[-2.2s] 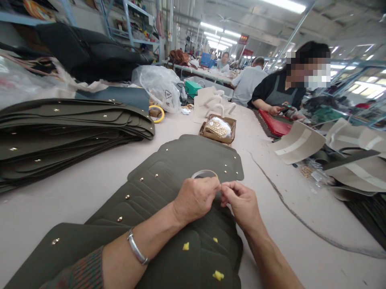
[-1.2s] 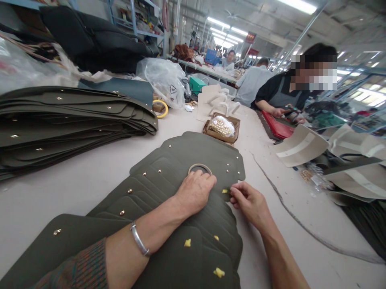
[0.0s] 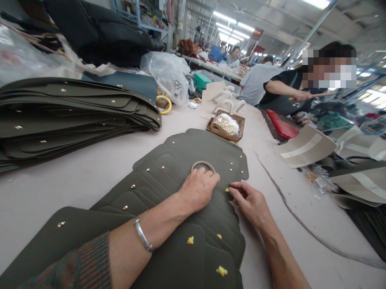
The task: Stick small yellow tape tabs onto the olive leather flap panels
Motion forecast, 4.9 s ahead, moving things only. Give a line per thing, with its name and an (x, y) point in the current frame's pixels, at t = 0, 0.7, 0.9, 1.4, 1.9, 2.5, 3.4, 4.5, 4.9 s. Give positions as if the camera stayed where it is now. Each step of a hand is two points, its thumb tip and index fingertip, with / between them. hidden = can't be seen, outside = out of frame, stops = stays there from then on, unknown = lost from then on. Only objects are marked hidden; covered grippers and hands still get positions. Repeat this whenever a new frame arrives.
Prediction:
thin tape roll: (203, 169) (203, 169) (203, 169) (203, 170) (206, 169) (212, 175) (210, 175) (203, 172) (203, 171)
small yellow tape tab: (227, 189) (226, 191) (226, 190) (225, 188) (226, 191) (233, 195) stops
small yellow tape tab: hidden hidden hidden hidden hidden (225, 184) hidden (228, 174) (230, 174)
left hand: (212, 183)/(214, 186) (213, 183)/(215, 185) (213, 183)/(215, 185) (213, 183)/(215, 185) (215, 181)/(218, 183) (222, 188)/(231, 175) (222, 188)/(223, 188) (213, 185)/(214, 188) (214, 185)/(214, 187)
right hand: (232, 189)/(230, 189) (229, 190)/(229, 196) (230, 189)/(231, 186) (228, 189)/(226, 192) (225, 191)/(227, 198) (232, 189)/(227, 185) (231, 189)/(226, 191) (230, 172)/(227, 175) (238, 171)/(236, 174)

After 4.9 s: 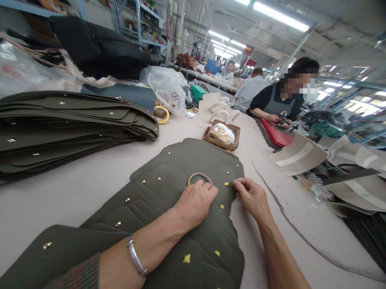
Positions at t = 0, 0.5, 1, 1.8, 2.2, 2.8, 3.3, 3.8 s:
small yellow tape tab: hidden hidden (219, 189) (220, 190) (235, 187) (226, 202) stops
left hand: (211, 196)/(212, 199) (213, 193)/(213, 196) (217, 193)/(225, 177) (215, 189)/(216, 195) (211, 191)/(212, 195) (210, 200)/(212, 204) (211, 200)/(213, 202) (214, 199)/(217, 201)
right hand: (234, 181)/(233, 184) (226, 185)/(224, 189) (228, 193)/(224, 189) (223, 192)/(221, 197) (236, 187)/(236, 192) (228, 202)/(230, 205) (227, 199)/(226, 193) (227, 203)/(224, 207)

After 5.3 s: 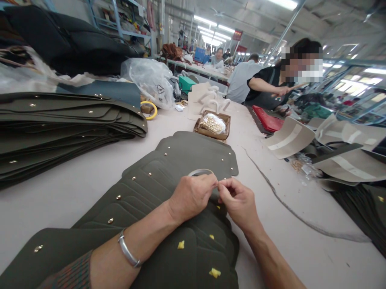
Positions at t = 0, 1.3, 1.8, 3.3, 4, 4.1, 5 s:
thin tape roll: (201, 176) (193, 172) (198, 172) (194, 173) (193, 173) (193, 173) (198, 172)
left hand: (214, 185)/(213, 190) (202, 184)/(205, 187) (208, 181)/(214, 180) (205, 185)/(206, 186) (204, 185)/(206, 187) (203, 185)/(206, 187) (209, 183)/(217, 171)
right hand: (220, 186)/(217, 190) (225, 179)/(225, 183) (221, 188)/(219, 190) (222, 177)/(222, 181) (224, 176)/(224, 178) (223, 178)/(222, 180) (222, 184)/(218, 180)

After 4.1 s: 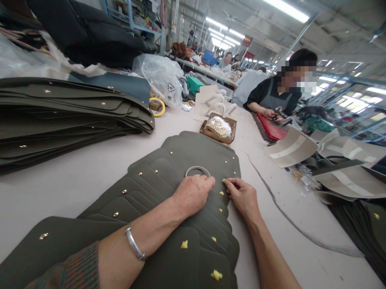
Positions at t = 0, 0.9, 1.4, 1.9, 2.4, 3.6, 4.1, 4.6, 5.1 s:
small yellow tape tab: hidden (217, 182) (217, 184) (233, 175) (225, 174) hidden hidden hidden hidden
small yellow tape tab: hidden hidden hidden hidden hidden hidden (216, 180) (219, 180) (225, 185)
left hand: (208, 187)/(210, 190) (215, 186)/(223, 175) (214, 187)/(215, 186) (210, 183)/(210, 186) (206, 185)/(208, 187) (212, 180)/(215, 180) (213, 185)/(220, 173) (215, 184)/(214, 188) (207, 187)/(208, 190)
right hand: (226, 181)/(225, 184) (227, 188)/(223, 184) (223, 189)/(218, 191) (232, 173)/(231, 176) (225, 174)/(225, 177) (224, 184)/(224, 192) (221, 185)/(216, 184) (220, 182)/(220, 186) (226, 185)/(226, 189)

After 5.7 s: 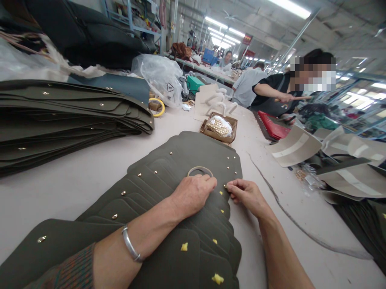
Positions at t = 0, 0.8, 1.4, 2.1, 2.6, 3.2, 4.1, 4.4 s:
thin tape roll: (200, 174) (202, 162) (206, 168) (199, 173) (198, 173) (206, 170) (212, 175) (213, 175)
left hand: (209, 189)/(211, 191) (206, 172)/(210, 173) (207, 181)/(210, 182) (205, 187)/(209, 189) (204, 186)/(210, 188) (215, 179)/(219, 182) (221, 189)/(232, 178) (221, 191)/(231, 182)
right hand: (226, 186)/(227, 189) (229, 182)/(229, 183) (228, 189)/(227, 190) (225, 198)/(224, 203) (224, 195)/(222, 200) (224, 195)/(220, 198) (231, 194)/(225, 192) (233, 195)/(226, 194)

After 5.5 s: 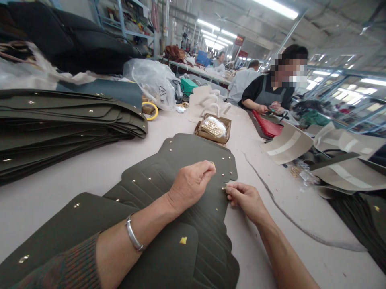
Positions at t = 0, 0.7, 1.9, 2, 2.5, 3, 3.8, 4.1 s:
thin tape roll: hidden hidden (202, 171) (202, 171) (200, 170) (194, 170) (200, 172) (200, 174)
small yellow tape tab: (224, 188) hidden (219, 203) stops
small yellow tape tab: hidden hidden (215, 177) (215, 178) (217, 178) (222, 174) (221, 175) hidden
left hand: (213, 171)/(214, 175) (206, 170)/(210, 171) (213, 181)/(221, 166) (213, 181)/(221, 168) (214, 181)/(212, 185) (202, 183)/(205, 186) (205, 186)/(209, 189) (205, 188)/(208, 191)
right hand: (226, 187)/(227, 189) (223, 185)/(225, 181) (223, 182)/(218, 177) (221, 183)/(215, 181) (217, 179)/(218, 185) (223, 173)/(224, 178) (224, 174)/(222, 177) (222, 176)/(221, 180)

